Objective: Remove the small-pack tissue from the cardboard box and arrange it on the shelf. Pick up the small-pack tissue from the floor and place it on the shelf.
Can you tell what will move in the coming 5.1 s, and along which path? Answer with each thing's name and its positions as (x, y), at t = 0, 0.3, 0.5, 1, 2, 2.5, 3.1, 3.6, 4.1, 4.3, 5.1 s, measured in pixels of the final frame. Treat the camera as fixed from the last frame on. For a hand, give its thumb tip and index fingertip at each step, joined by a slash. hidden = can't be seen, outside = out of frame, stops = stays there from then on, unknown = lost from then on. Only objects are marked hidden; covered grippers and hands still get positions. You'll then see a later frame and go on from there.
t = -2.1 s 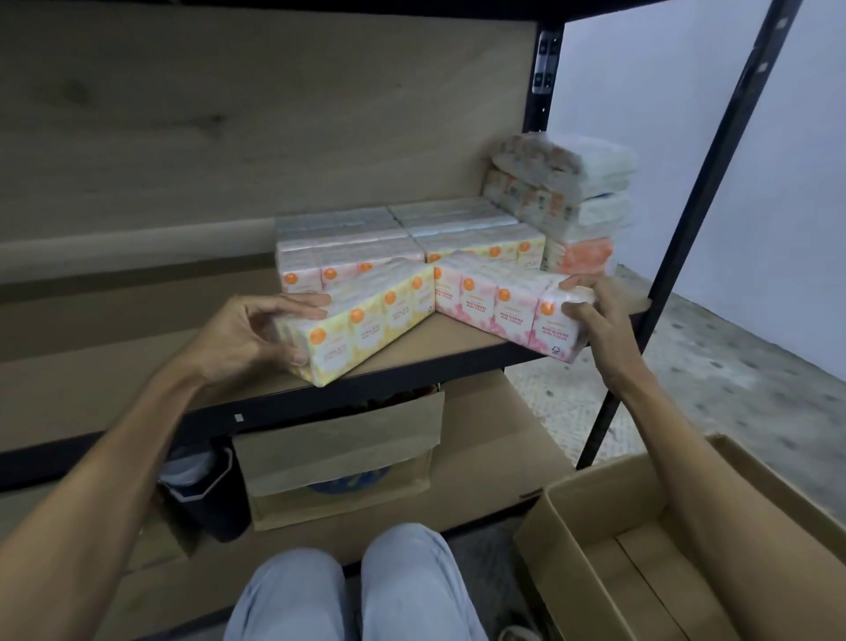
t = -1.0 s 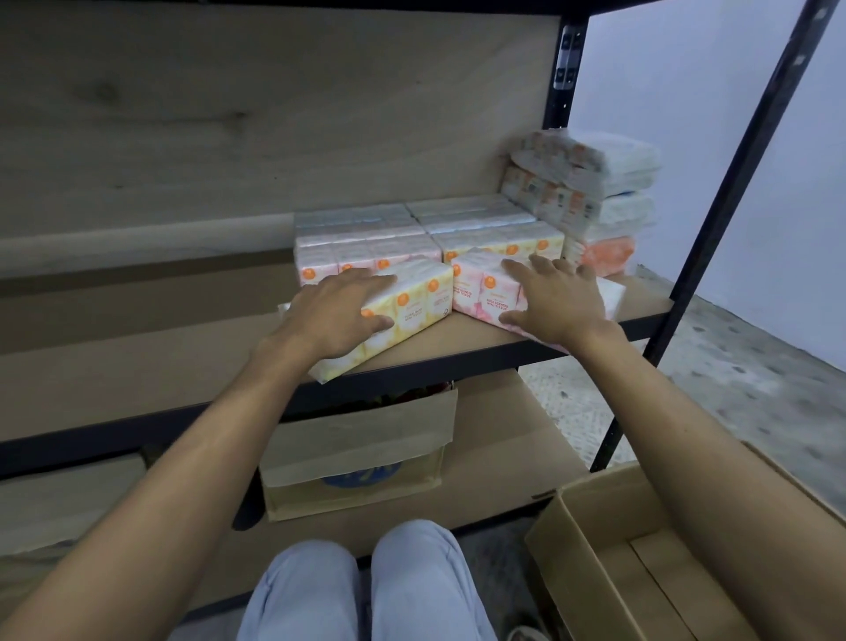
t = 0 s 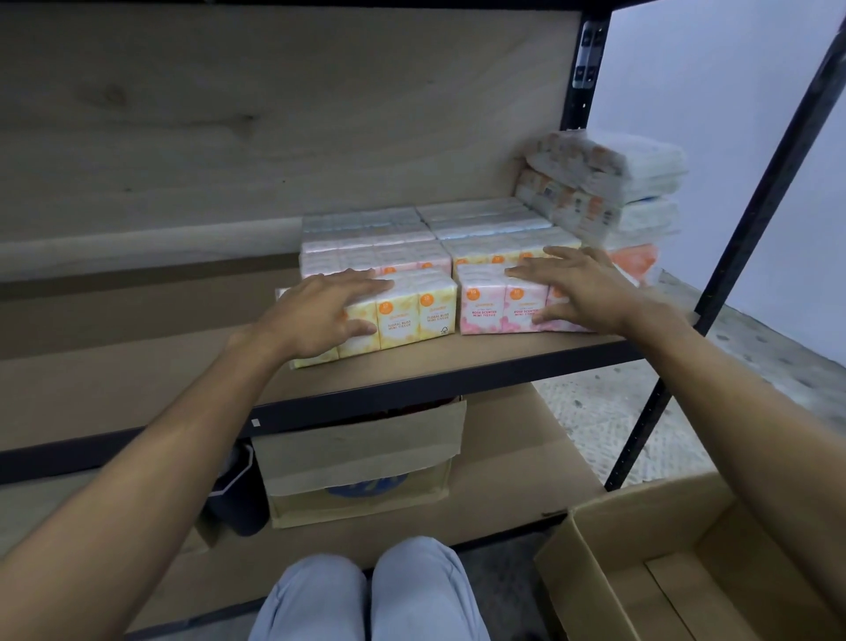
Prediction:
yellow tissue multipack: (373, 315) (374, 310) (376, 309) (388, 305) (389, 303) (389, 302) (391, 301) (393, 310) stops
pink tissue multipack: (539, 299) (540, 297) (538, 297) (541, 290) (537, 289) (539, 287) (538, 283) stops
small blue tissue pack: hidden hidden hidden hidden hidden hidden hidden outside outside outside (352, 640)
small blue tissue pack: hidden hidden hidden hidden hidden hidden hidden outside outside outside (378, 628)
left hand: (377, 324)/(391, 274) (392, 324)/(392, 274) (391, 320)/(396, 275) (401, 313)/(406, 271) (404, 311)/(406, 270) (404, 310)/(407, 268) (407, 314)/(407, 269) (347, 394)/(347, 349) (320, 582)/(320, 540) (332, 610)/(331, 576) outside/(347, 620)
right hand: (531, 319)/(511, 265) (513, 325)/(514, 261) (515, 320)/(512, 263) (524, 311)/(515, 258) (519, 307)/(514, 253) (520, 307)/(513, 254) (522, 304)/(520, 262) (409, 397)/(407, 352) (329, 593)/(332, 555) (343, 623)/(348, 592) (376, 640)/(378, 627)

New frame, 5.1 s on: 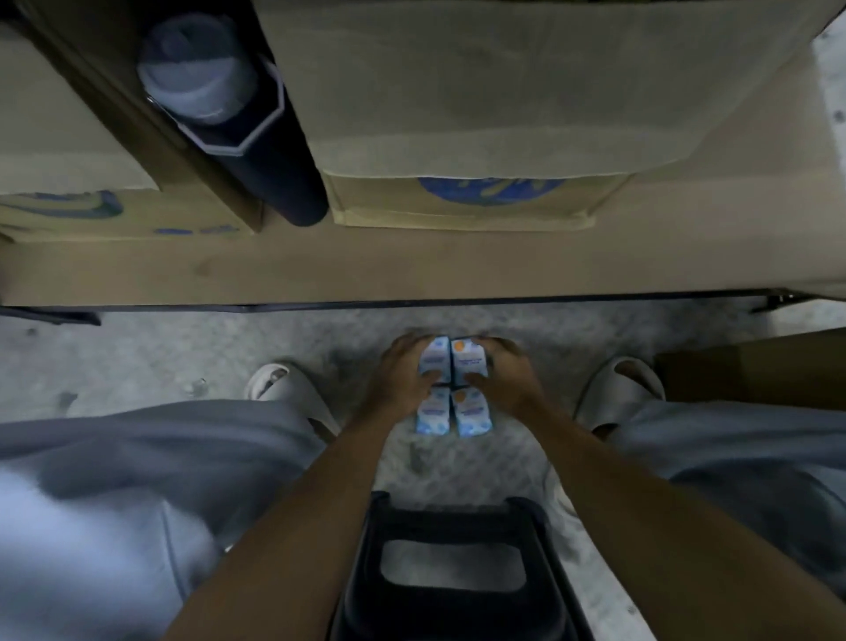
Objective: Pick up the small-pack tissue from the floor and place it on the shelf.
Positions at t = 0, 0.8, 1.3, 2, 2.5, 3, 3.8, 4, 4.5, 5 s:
small blue tissue pack: (435, 358) (438, 363) (436, 354) (413, 329) (76, 141) hidden hidden hidden hidden hidden
small blue tissue pack: (469, 358) (465, 360) (471, 352) (470, 320) (355, 108) hidden hidden hidden hidden hidden
left hand: (435, 371)/(430, 338) (431, 375)/(430, 332) (421, 353)/(441, 335) (406, 333)/(419, 295) (190, 188)/outside unknown
right hand: (467, 371)/(468, 356) (467, 368)/(468, 328) (466, 362)/(470, 344) (459, 349)/(465, 289) (343, 196)/outside unknown

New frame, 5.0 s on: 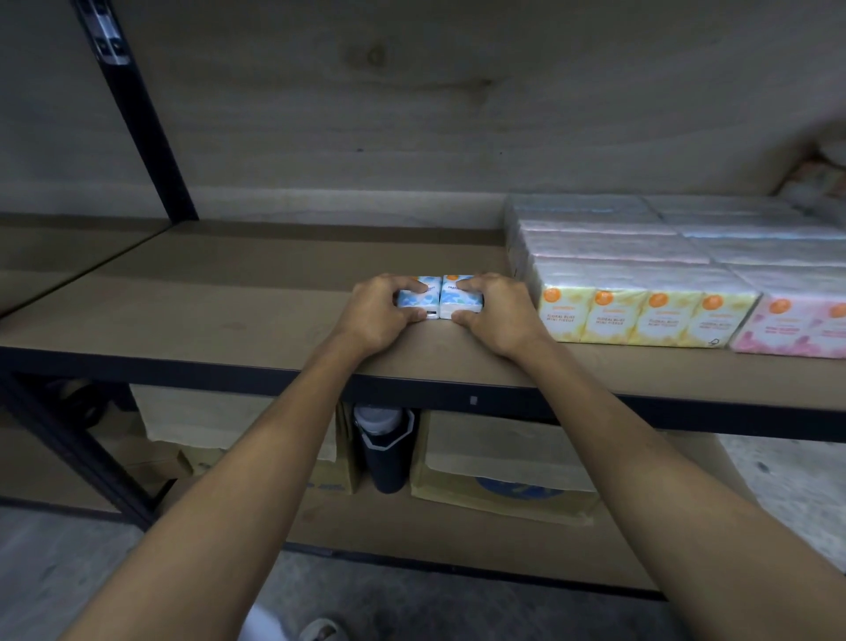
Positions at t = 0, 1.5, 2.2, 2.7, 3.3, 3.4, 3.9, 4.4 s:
left hand: (425, 315)/(424, 289) (421, 303)/(419, 272) (467, 465)/(468, 433) outside/(477, 599) outside outside outside outside
right hand: (453, 315)/(460, 281) (456, 307)/(458, 268) (522, 460)/(509, 427) outside/(508, 609) outside outside outside outside

